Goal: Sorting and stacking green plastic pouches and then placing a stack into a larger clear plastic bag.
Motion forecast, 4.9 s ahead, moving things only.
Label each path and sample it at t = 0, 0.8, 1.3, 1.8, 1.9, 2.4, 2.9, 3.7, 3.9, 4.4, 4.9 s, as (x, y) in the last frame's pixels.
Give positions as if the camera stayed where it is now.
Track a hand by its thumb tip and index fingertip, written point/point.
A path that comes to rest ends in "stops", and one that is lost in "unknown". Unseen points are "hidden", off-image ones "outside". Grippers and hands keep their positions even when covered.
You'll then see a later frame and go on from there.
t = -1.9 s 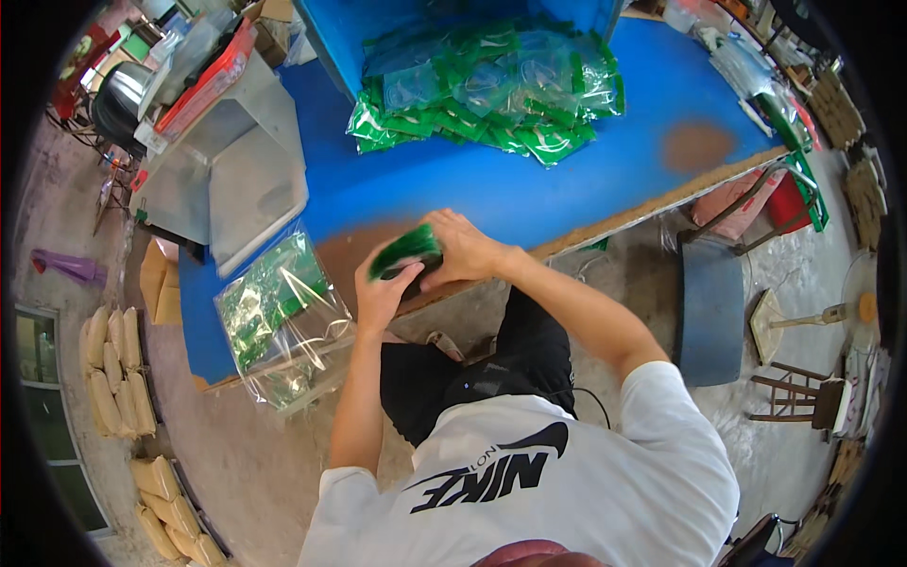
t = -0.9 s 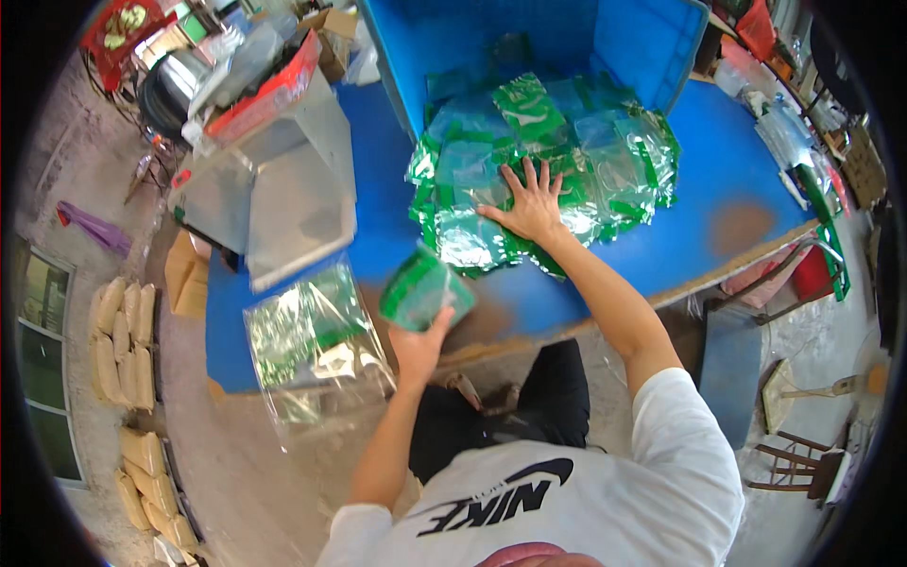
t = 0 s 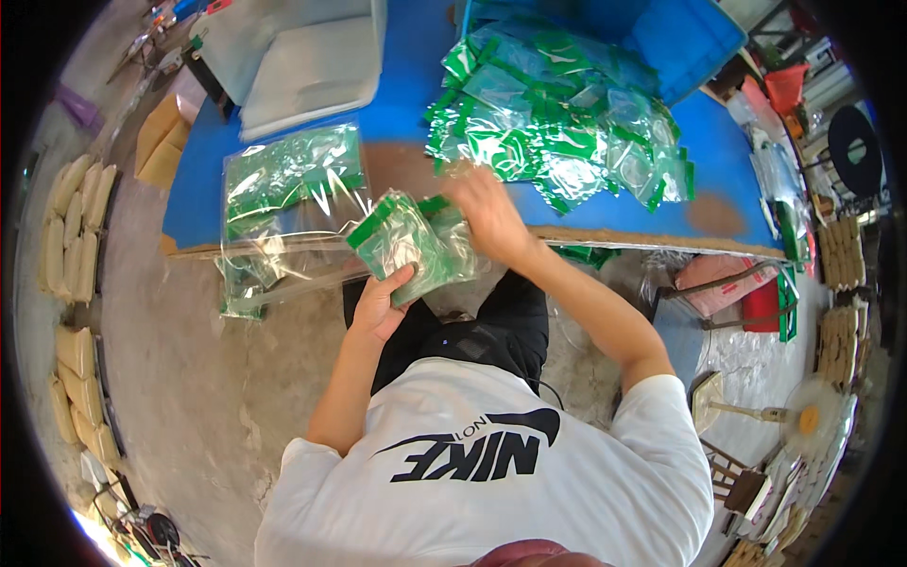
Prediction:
thick stack of green pouches: (401, 247) (411, 247) (406, 248) (406, 255) (404, 250) (406, 263) (403, 265) (391, 255) (392, 254) (384, 241) (399, 244)
left hand: (408, 270)/(405, 250) (414, 268)/(421, 251) (413, 275)/(420, 255) (408, 284)/(413, 262) (409, 280)/(412, 258) (396, 309)/(410, 273) (388, 306)/(409, 269) (392, 281)/(400, 256) (398, 283)/(399, 257) (377, 283)/(382, 257) (394, 279)/(397, 257)
right hand: (457, 210)/(453, 182) (488, 189)/(481, 191) (460, 246)/(452, 222) (469, 244)/(454, 224) (470, 229)/(455, 213) (476, 224)/(475, 228) (445, 235)/(448, 206) (477, 213)/(470, 204) (455, 214)/(444, 213) (445, 215)/(436, 196) (462, 194)/(460, 173)

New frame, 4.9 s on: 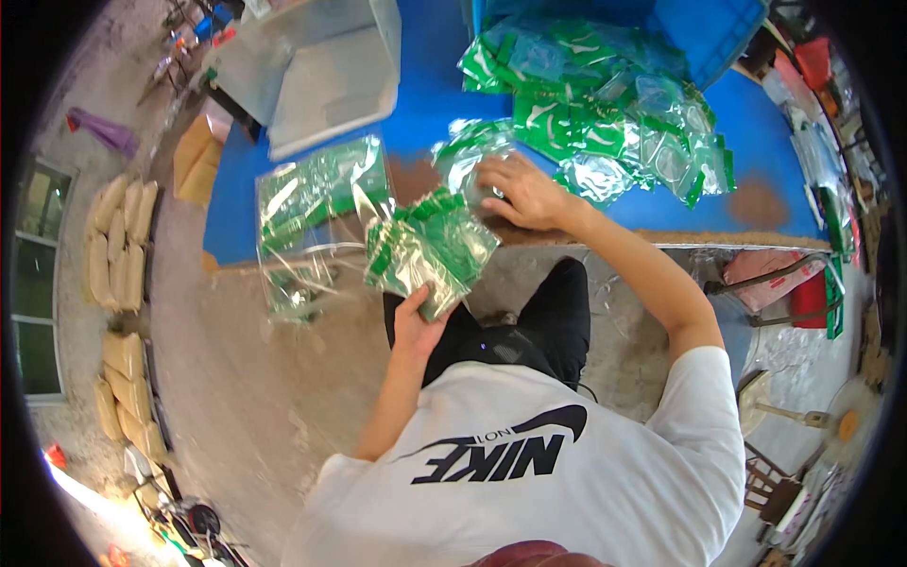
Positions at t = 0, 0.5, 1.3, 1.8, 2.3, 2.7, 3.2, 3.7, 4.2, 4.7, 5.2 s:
thick stack of green pouches: (428, 252) (428, 261) (420, 273) (420, 273) (380, 304) (443, 243) (473, 176) (456, 161) (470, 165) (484, 158) (473, 176)
left hand: (424, 288)/(428, 265) (426, 293)/(430, 268) (397, 319)/(423, 285) (397, 315)/(418, 280) (350, 326)/(378, 291) (417, 286)/(434, 251) (475, 219)/(443, 148) (468, 190)/(425, 120) (481, 218)/(442, 145) (484, 199)/(474, 169) (467, 222)/(445, 160)
right hand: (485, 199)/(481, 178) (473, 225)/(466, 206) (500, 198)/(502, 174) (483, 208)/(487, 182) (476, 245)/(473, 219) (486, 222)/(490, 226) (478, 223)/(503, 150) (466, 201)/(490, 127) (473, 208)/(494, 148) (468, 216)/(488, 159) (537, 177)/(555, 130)

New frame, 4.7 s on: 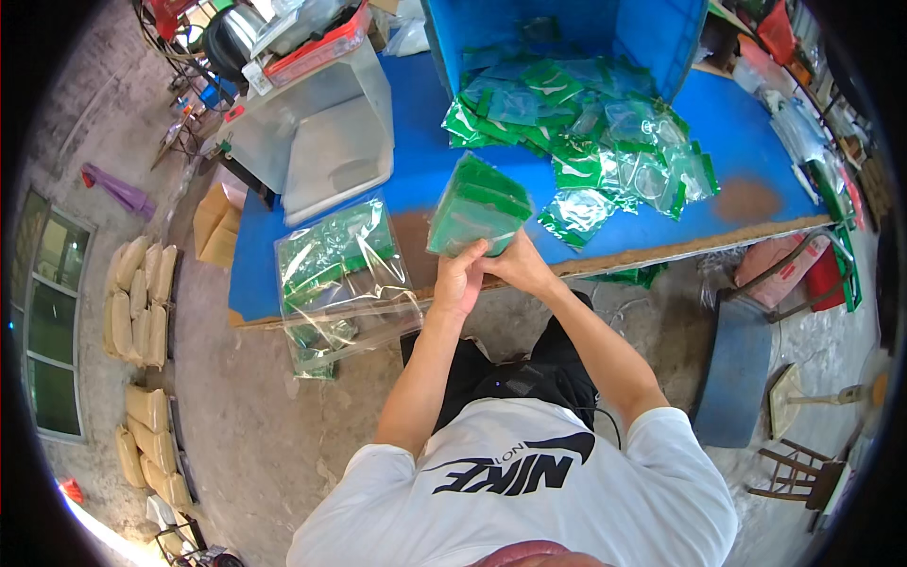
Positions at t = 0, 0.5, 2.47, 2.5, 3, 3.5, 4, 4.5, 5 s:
thick stack of green pouches: (478, 208) (471, 226) (471, 233) (476, 236) (463, 296) (458, 298) (449, 301) (464, 217) (466, 212)
left hand: (481, 245)/(470, 219) (471, 269)/(444, 214) (438, 272)/(445, 250) (431, 273)/(436, 248) (453, 321)/(462, 305) (453, 322)/(455, 299) (429, 330)/(458, 297) (476, 261)/(440, 200) (479, 255)/(432, 189)
right hand: (469, 262)/(482, 209) (527, 219)/(538, 174) (470, 274)/(488, 235) (476, 269)/(493, 234) (522, 240)/(530, 220) (492, 250)/(484, 233) (519, 268)/(518, 251) (482, 260)/(489, 198) (474, 261)/(486, 193)

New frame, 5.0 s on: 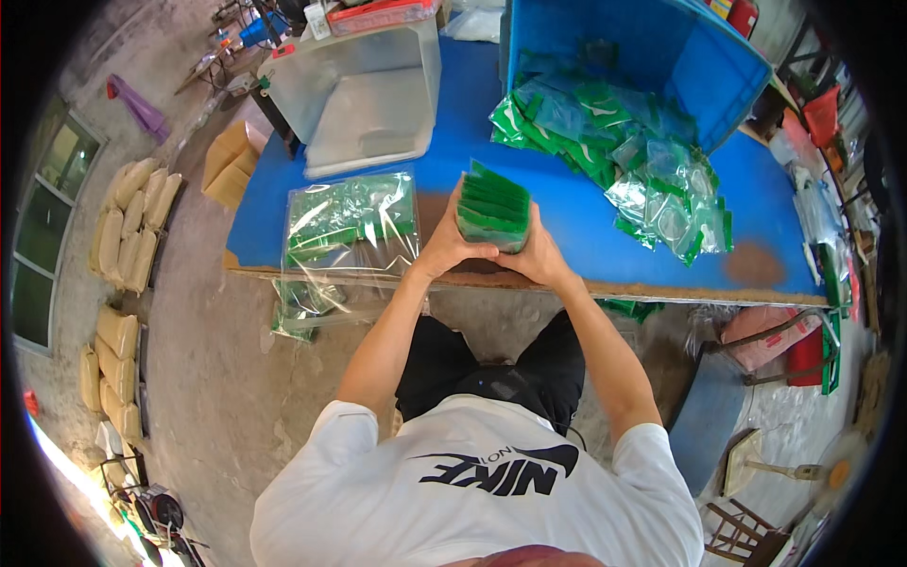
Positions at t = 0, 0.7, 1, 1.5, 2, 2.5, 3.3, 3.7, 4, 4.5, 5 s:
thick stack of green pouches: (493, 208) (478, 266) (472, 289) (477, 314) (507, 222) (451, 301) (419, 208) (421, 208) (440, 207) (445, 207) (449, 200)
large clear plastic bag: (350, 241) (350, 241) (350, 241) (350, 241) (351, 247) (387, 232) (441, 243) (443, 243) (458, 242) stops
left hand: (497, 254)/(464, 177) (479, 301)/(480, 256) (463, 318)/(477, 258) (455, 298)/(461, 277) (334, 297)/(338, 268) (379, 262)/(378, 248) (352, 208)/(348, 201) (365, 211)/(367, 195) (388, 214)/(386, 189) (418, 263)/(415, 191) (419, 261)/(418, 188)
right hand: (490, 259)/(517, 195) (514, 269)/(515, 259) (523, 282)/(451, 307) (486, 339)/(512, 256) (508, 251)/(555, 207) (465, 281)/(463, 252) (421, 207)/(456, 203) (426, 200)/(460, 205) (437, 233)/(482, 215) (482, 205)/(501, 197) (475, 199)/(485, 197)

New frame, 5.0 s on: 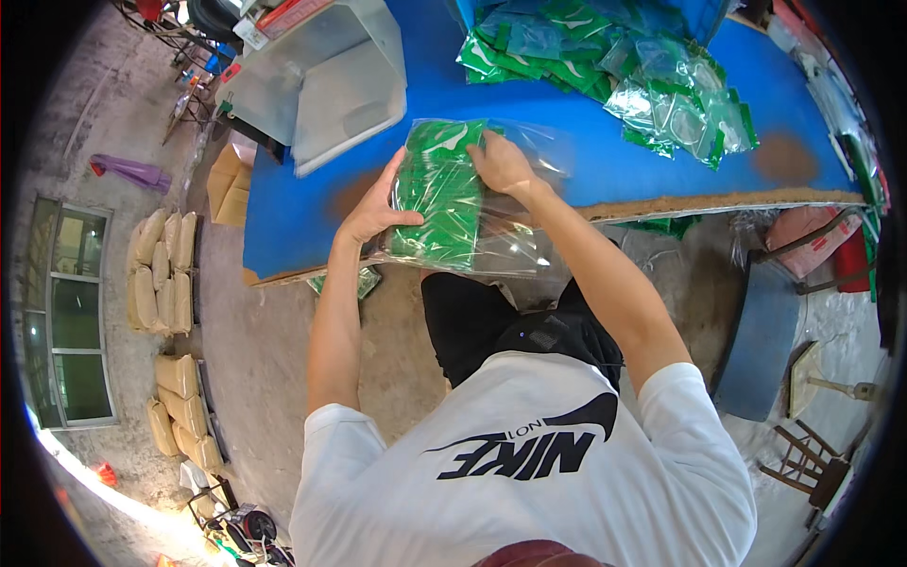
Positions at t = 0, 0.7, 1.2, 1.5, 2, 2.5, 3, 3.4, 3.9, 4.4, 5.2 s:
thick stack of green pouches: (445, 153) (479, 158) (472, 153) (478, 149) (490, 142) (492, 134) (398, 164) (381, 160) stops
large clear plastic bag: (471, 197) (488, 221) (484, 209) (488, 210) (492, 201) (490, 194) (388, 223) (364, 210) stops
heap of loose green pouches: (619, 71) (619, 71) (619, 71) (619, 71) (619, 71) (627, 67) (613, 70) (603, 85) (571, 103) stops
thin stack of green pouches: hidden hidden hidden hidden hidden hidden hidden hidden (481, 238) (499, 243) (480, 251)
left hand: (425, 223)/(407, 150) (434, 228)/(434, 148) (431, 224)/(439, 144) (429, 220)/(442, 143) (489, 191)/(495, 153) (493, 192)/(500, 154) (381, 225)/(391, 192) (429, 243)/(436, 234) (482, 270)/(487, 263) (506, 273)/(507, 261) (471, 266)/(480, 255)
right hand: (469, 145)/(481, 140) (515, 212)/(522, 174) (511, 189)/(514, 151) (519, 186)/(519, 170) (476, 262)/(470, 247) (632, 99)/(661, 75) (585, 119)/(606, 80) (519, 163)/(518, 110) (513, 241)/(492, 222) (564, 222)/(579, 189) (559, 230)/(540, 209)

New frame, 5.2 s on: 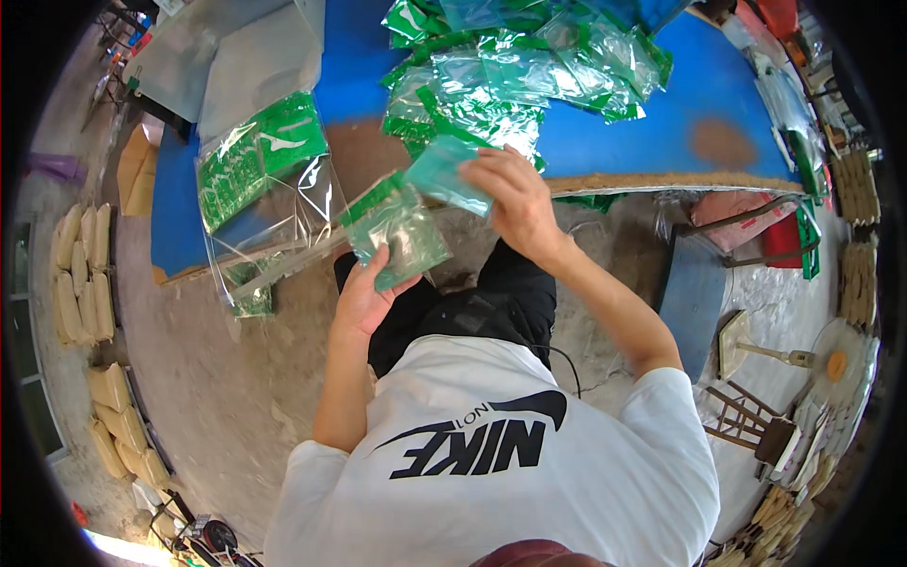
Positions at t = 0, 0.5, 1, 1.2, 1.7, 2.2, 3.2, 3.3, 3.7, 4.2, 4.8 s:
thin stack of green pouches: (394, 231) (402, 223) (390, 240) (420, 254) (443, 259) (391, 234) (382, 233) (383, 237) (403, 241) (390, 223) (390, 235)
left hand: (384, 249)/(394, 235) (409, 244)/(409, 228) (390, 262)/(394, 246) (389, 256)/(416, 250) (440, 286)/(449, 258) (399, 260)/(398, 239) (389, 259)/(389, 236) (391, 266)/(389, 241) (408, 270)/(408, 242) (401, 248)/(403, 224) (398, 250)/(402, 231)
right hand: (482, 207)/(461, 185) (459, 259)/(452, 197) (487, 205)/(484, 183) (505, 204)/(494, 198) (486, 247)/(475, 248) (468, 153)/(485, 114) (442, 114)/(453, 96) (444, 118)/(460, 100) (459, 113)/(482, 63) (456, 200)/(448, 206) (451, 169)/(444, 149)

